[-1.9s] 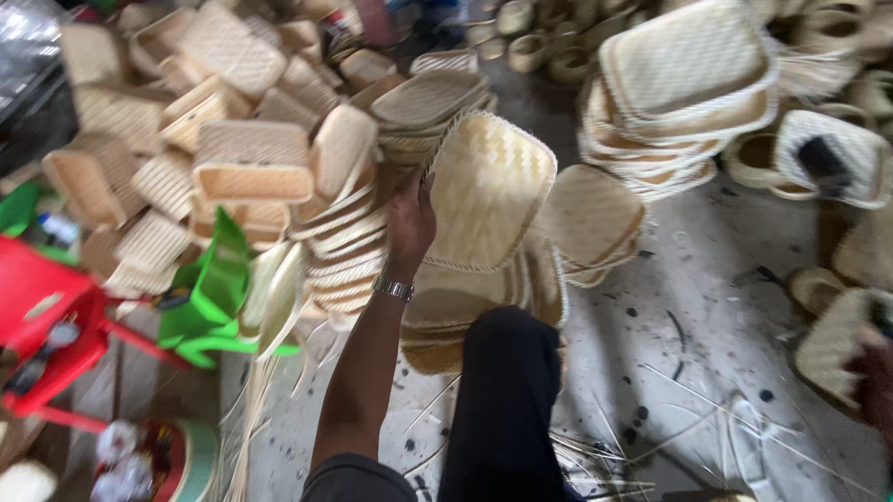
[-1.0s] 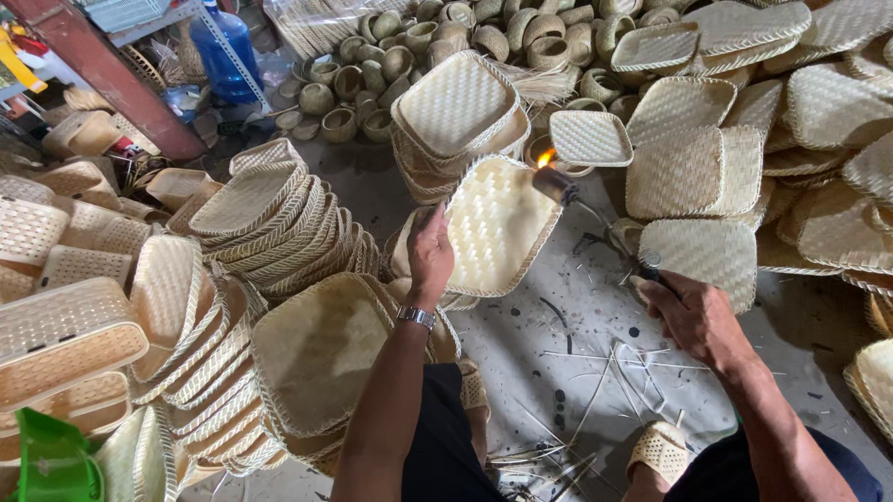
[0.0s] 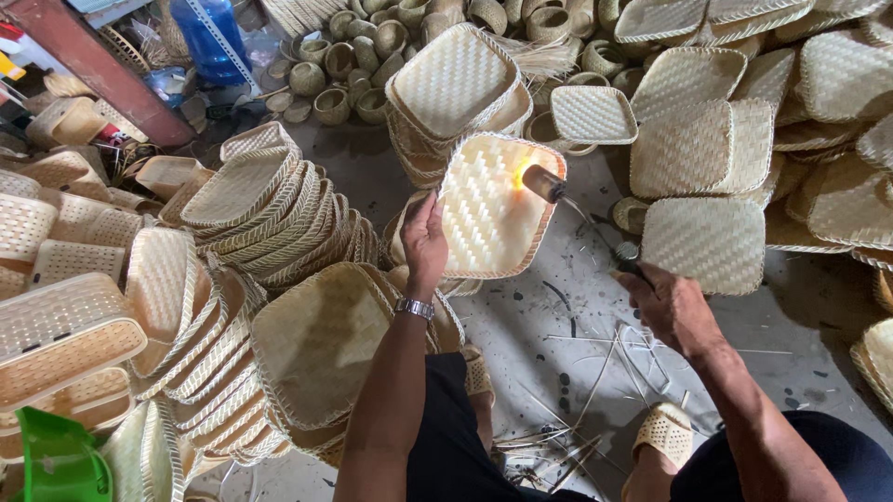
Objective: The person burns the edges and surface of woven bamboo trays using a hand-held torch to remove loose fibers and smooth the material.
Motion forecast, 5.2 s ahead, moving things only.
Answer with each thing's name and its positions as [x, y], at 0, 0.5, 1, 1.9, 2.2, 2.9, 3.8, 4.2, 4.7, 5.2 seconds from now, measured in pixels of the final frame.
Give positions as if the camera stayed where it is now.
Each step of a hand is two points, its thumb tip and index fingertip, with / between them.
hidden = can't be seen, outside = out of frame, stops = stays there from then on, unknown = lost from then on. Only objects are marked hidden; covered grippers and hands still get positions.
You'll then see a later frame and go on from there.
hand-held gas torch: [596, 230] [585, 254] [594, 270] [625, 196] [628, 213] [595, 223] [578, 221] [656, 199] [715, 176] [699, 180]
square woven bamboo tray: [497, 206] [489, 197] [462, 184] [470, 199] [471, 194] [485, 190] [504, 195] [517, 196] [569, 211] [575, 271]
left hand: [437, 208]/[435, 192] [425, 206]/[422, 190] [401, 206]/[393, 189] [403, 207]/[399, 192] [402, 208]/[397, 193] [416, 208]/[411, 193] [430, 210]/[432, 197] [433, 212]/[437, 197] [462, 215]/[446, 198] [495, 227]/[501, 226]
right hand: [625, 278]/[627, 285] [611, 290]/[613, 277] [627, 312]/[632, 300] [667, 230]/[661, 239] [667, 250]/[666, 256] [620, 273]/[626, 266] [599, 283]/[602, 275] [628, 259]/[637, 279] [673, 245]/[675, 244] [689, 246]/[708, 249]

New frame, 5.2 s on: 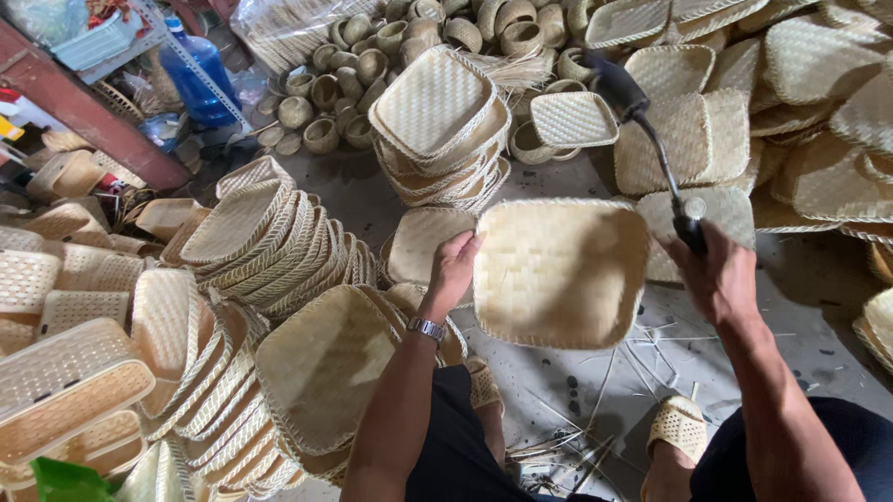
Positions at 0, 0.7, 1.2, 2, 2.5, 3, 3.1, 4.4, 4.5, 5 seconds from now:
hand-held gas torch: [668, 174] [583, 238] [616, 219] [589, 222] [540, 241] [548, 258] [555, 266] [616, 245] [618, 245] [630, 256]
square woven bamboo tray: [561, 273] [490, 236] [488, 232] [495, 207] [490, 192] [464, 169] [453, 167] [459, 189] [461, 193] [466, 209]
left hand: [480, 238]/[486, 236] [442, 231]/[440, 222] [430, 229]/[429, 220] [429, 228]/[432, 220] [425, 221]/[428, 217] [405, 222]/[403, 213] [396, 223]/[395, 214] [390, 227]/[387, 222] [391, 225]/[387, 222] [398, 222]/[397, 214]
right hand: [666, 238]/[686, 240] [604, 287]/[619, 277] [650, 266]/[658, 256] [617, 261]/[625, 261] [571, 282]/[577, 279] [584, 297]/[583, 287] [590, 298]/[587, 284] [649, 286]/[650, 291] [651, 288]/[656, 288] [669, 295]/[668, 288]

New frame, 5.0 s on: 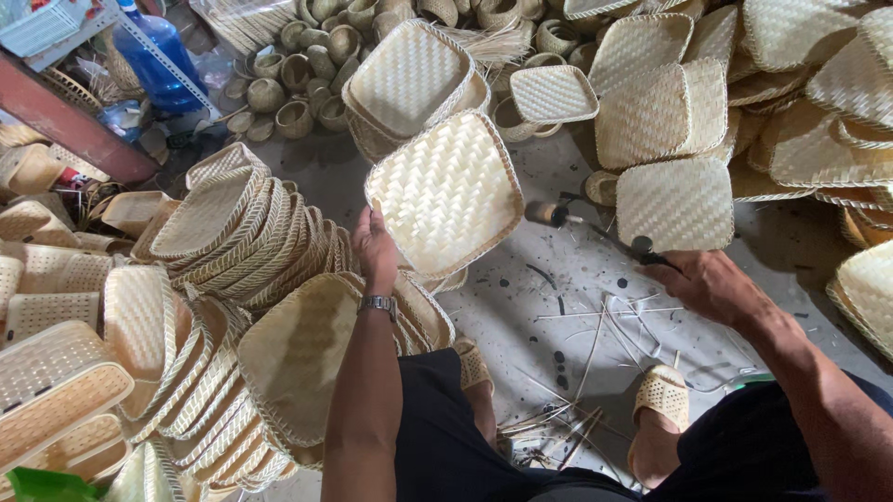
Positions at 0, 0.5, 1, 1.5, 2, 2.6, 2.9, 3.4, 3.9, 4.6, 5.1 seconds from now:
hand-held gas torch: [611, 234] [609, 234] [605, 208] [624, 230] [605, 235] [613, 215] [629, 219] [552, 236] [583, 191] [636, 178] [613, 238]
square woven bamboo tray: [445, 194] [456, 208] [473, 222] [478, 228] [482, 217] [493, 221] [483, 207] [477, 179] [466, 192] [455, 171] [425, 161]
left hand: [376, 209]/[374, 202] [387, 206]/[384, 199] [414, 204]/[413, 189] [436, 198]/[451, 171] [458, 206]/[449, 188] [425, 212]/[435, 203] [405, 221]/[411, 204] [406, 208]/[410, 197] [387, 212]/[393, 204] [371, 209]/[383, 198] [355, 212]/[369, 199]
right hand: [650, 273]/[648, 265] [643, 267]/[649, 279] [646, 247]/[654, 265] [680, 266]/[696, 294] [660, 278]/[653, 274] [646, 253]/[647, 268] [669, 258]/[671, 284] [597, 280]/[590, 272] [634, 227]/[619, 223] [687, 216]/[701, 249] [673, 271]/[691, 295]

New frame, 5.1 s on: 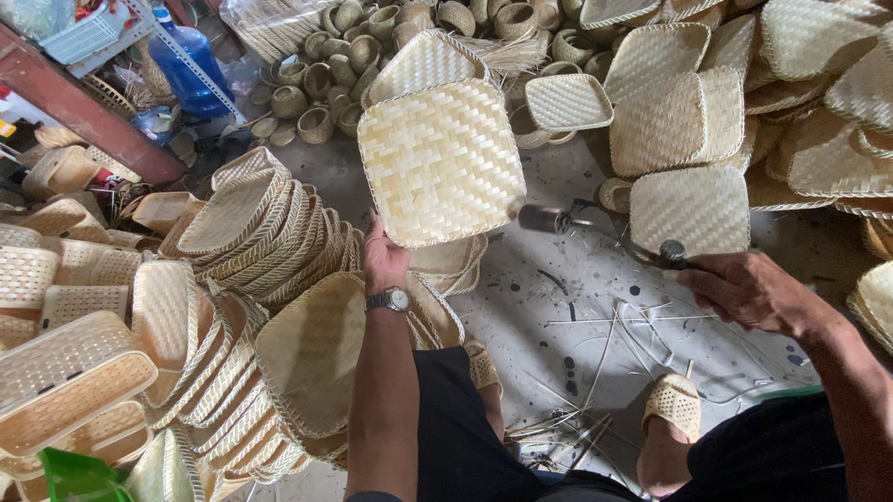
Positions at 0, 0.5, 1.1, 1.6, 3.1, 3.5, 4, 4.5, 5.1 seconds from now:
hand-held gas torch: [624, 241] [591, 238] [558, 249] [583, 193] [693, 187] [645, 197] [612, 197] [595, 210] [594, 210]
square woven bamboo tray: [441, 163] [461, 168] [466, 169] [501, 181] [427, 84] stops
left hand: [372, 212]/[386, 200] [391, 207]/[399, 195] [410, 205]/[412, 193] [438, 204]/[444, 192] [698, 217]/[690, 176] [623, 242]/[625, 203] [626, 255]/[617, 206] [631, 260]/[628, 222] [631, 261]/[626, 232]
right hand: [682, 274]/[700, 299] [643, 278]/[636, 277] [623, 282]/[600, 269] [633, 243]/[625, 225] [689, 255]/[698, 255] [645, 262]/[656, 265] [618, 264]/[629, 248] [606, 281]/[618, 281] [608, 284]/[618, 279]

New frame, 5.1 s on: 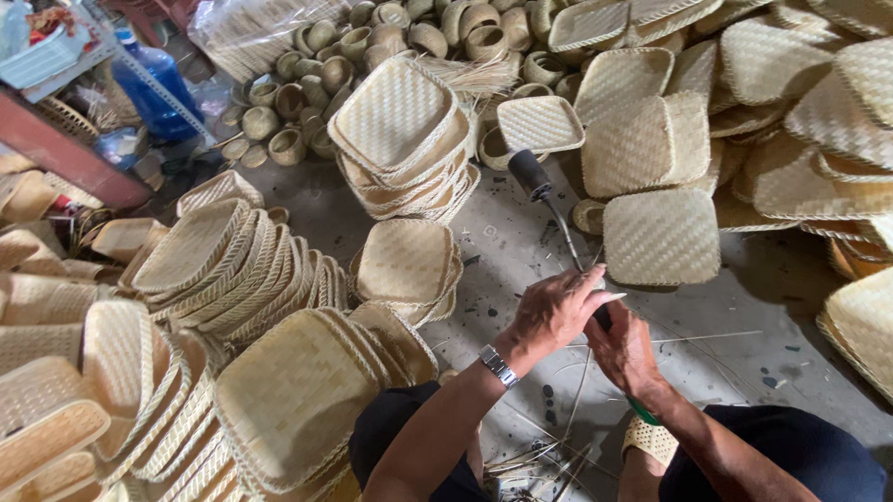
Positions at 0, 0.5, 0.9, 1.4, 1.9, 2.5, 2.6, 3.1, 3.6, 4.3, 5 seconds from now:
hand-held gas torch: [569, 240] [571, 238] [571, 237] [573, 240] [604, 250] [567, 248] [560, 251] [517, 283] [540, 283] [576, 234] [537, 212]
square woven bamboo tray: [296, 397] [296, 397] [296, 397] [296, 397] [296, 397] [316, 378] [315, 379] [314, 287] [387, 201] [424, 217] [441, 231]
left hand: [606, 298]/[601, 267] [605, 296]/[599, 268] [605, 296]/[600, 267] [611, 302]/[601, 259] [397, 303]/[388, 270] [277, 439]/[262, 443] [271, 441]/[259, 440] [238, 336]/[232, 324] [320, 254]/[305, 226] [358, 247]/[350, 228] [374, 245]/[371, 228]
right hand: [585, 317]/[595, 311] [588, 318]/[598, 311] [587, 318]/[599, 310] [588, 316]/[598, 313] [610, 314]/[623, 323] [585, 310]/[598, 312] [583, 313]/[591, 311] [568, 335]/[560, 319] [580, 338]/[585, 320] [606, 289]/[609, 275] [569, 258]/[569, 248]

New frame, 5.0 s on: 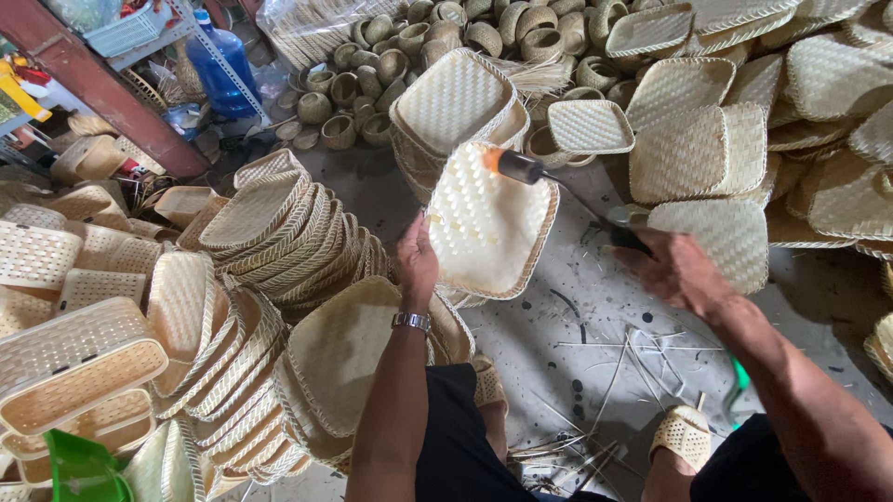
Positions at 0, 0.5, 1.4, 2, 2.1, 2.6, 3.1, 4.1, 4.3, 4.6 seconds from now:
hand-held gas torch: [589, 206] [615, 219] [553, 278] [650, 169] [663, 158] [668, 164] [579, 255] [580, 265] [600, 258] [609, 257]
square woven bamboo tray: [490, 219] [492, 215] [445, 182] [527, 178] [538, 179] [567, 281] [504, 213] [458, 183] [457, 183] [458, 194]
left hand: [423, 227]/[421, 211] [426, 223]/[425, 212] [389, 228]/[389, 217] [455, 241]/[455, 230] [471, 244]/[471, 233] [473, 236]/[474, 234] [444, 228]/[445, 224] [404, 225]/[401, 216] stops
right hand: [617, 254]/[617, 245] [637, 267]/[641, 259] [591, 328]/[594, 314] [610, 223]/[621, 238] [618, 216]/[631, 223] [646, 234]/[663, 233] [612, 297]/[616, 291] [605, 312]/[608, 305] [620, 300]/[621, 296] [635, 300]/[632, 294]

